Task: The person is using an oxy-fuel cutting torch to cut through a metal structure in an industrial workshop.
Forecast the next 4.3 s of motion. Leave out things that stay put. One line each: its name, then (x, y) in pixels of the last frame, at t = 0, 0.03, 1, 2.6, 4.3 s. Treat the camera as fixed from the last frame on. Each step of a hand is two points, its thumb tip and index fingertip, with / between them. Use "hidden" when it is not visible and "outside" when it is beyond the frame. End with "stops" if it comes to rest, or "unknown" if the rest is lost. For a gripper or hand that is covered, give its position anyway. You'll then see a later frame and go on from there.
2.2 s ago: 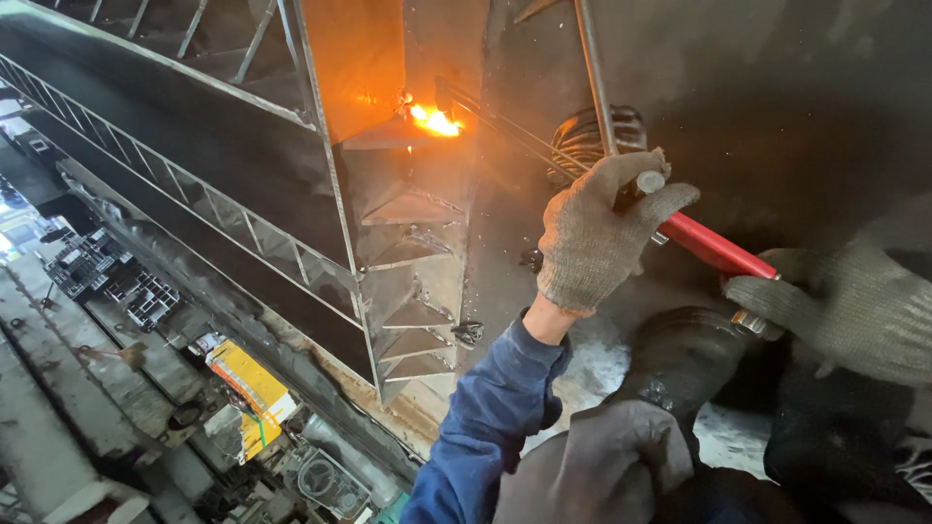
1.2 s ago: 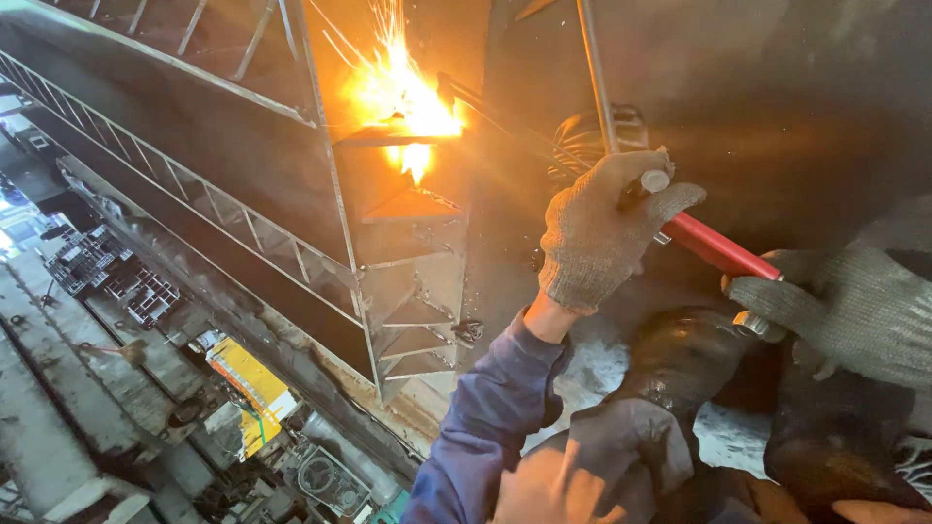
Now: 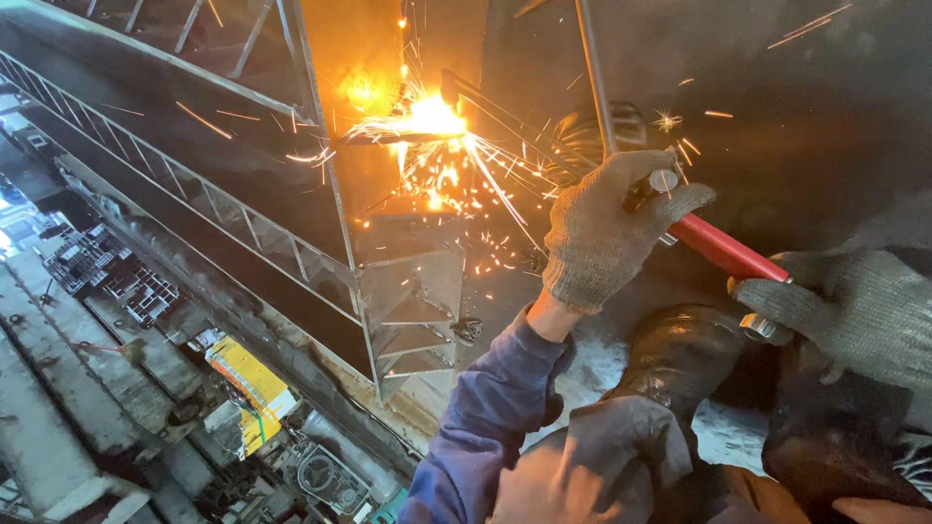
oxy-fuel cutting torch with red handle: (650, 205) (650, 206) (655, 204) (670, 254) (682, 225)
left hand: (699, 201)/(671, 166) (700, 200)/(672, 164) (705, 205)/(681, 171) (728, 301)/(696, 197) (753, 260)/(749, 184)
right hand: (741, 294)/(758, 303) (741, 295)/(758, 302) (755, 294)/(789, 321) (756, 368)/(741, 317) unknown

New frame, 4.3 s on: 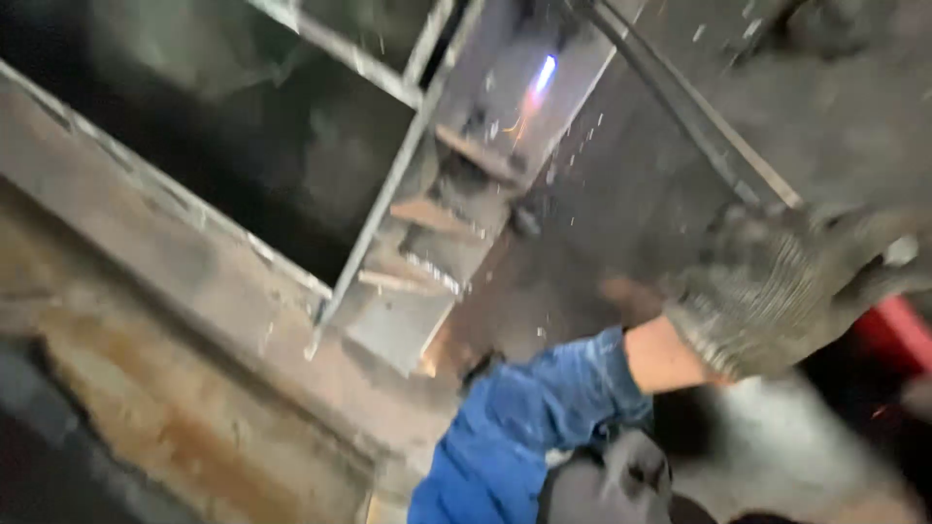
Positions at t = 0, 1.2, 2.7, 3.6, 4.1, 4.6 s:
oxy-fuel cutting torch with red handle: (830, 262) (649, 249) stops
left hand: (899, 304)/(911, 241) (687, 242)/(674, 211) (685, 239)/(674, 204) (687, 240)/(675, 205) stops

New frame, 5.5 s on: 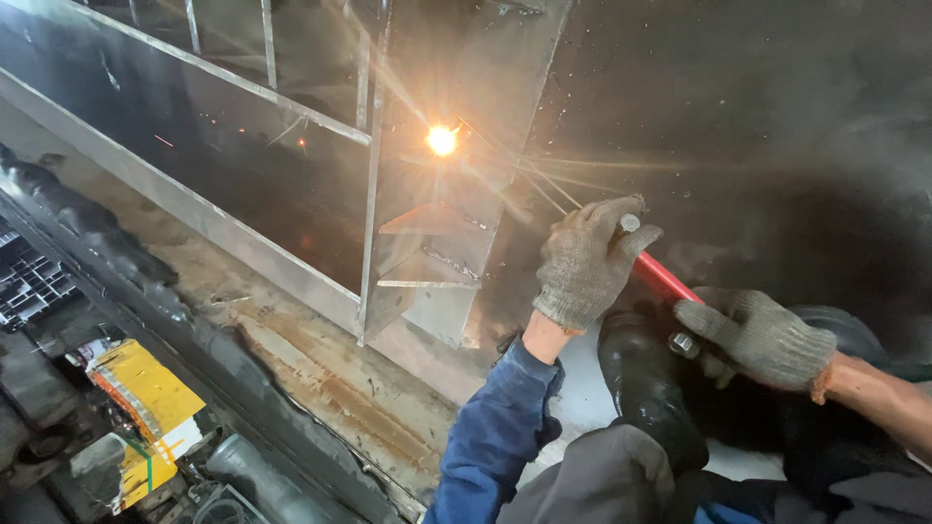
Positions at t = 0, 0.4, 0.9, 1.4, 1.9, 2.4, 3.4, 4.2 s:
right hand: (672, 310)/(684, 334) (671, 308)/(674, 328) (678, 306)/(674, 327) (687, 331)/(680, 325) (669, 301)/(672, 326) (666, 304)/(672, 329) stops

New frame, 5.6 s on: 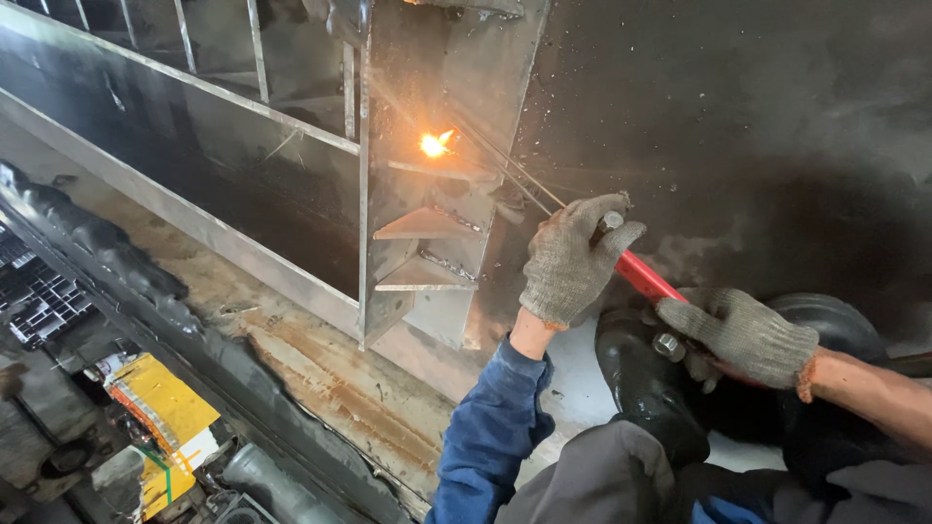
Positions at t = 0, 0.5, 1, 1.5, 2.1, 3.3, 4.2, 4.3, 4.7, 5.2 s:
right hand: (654, 306)/(661, 332) (652, 307)/(668, 339) (651, 305)/(663, 334) (653, 306)/(665, 331) (651, 305)/(654, 328) (652, 305)/(678, 342) (653, 306)/(678, 343) (651, 304)/(680, 344) (653, 304)/(678, 340) (653, 305)/(659, 326)

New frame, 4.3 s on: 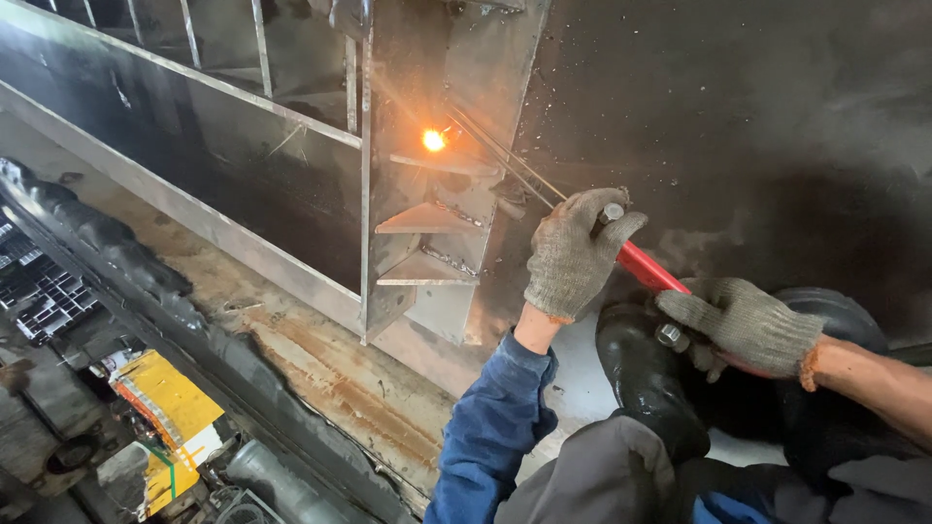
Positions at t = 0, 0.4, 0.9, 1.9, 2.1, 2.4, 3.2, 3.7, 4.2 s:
right hand: (654, 301)/(683, 341) (656, 301)/(681, 336) (656, 301)/(662, 322) (664, 302)/(667, 329) (663, 302)/(666, 326) (664, 300)/(669, 330) (661, 299)/(659, 322) (659, 301)/(664, 327) (662, 300)/(657, 321)

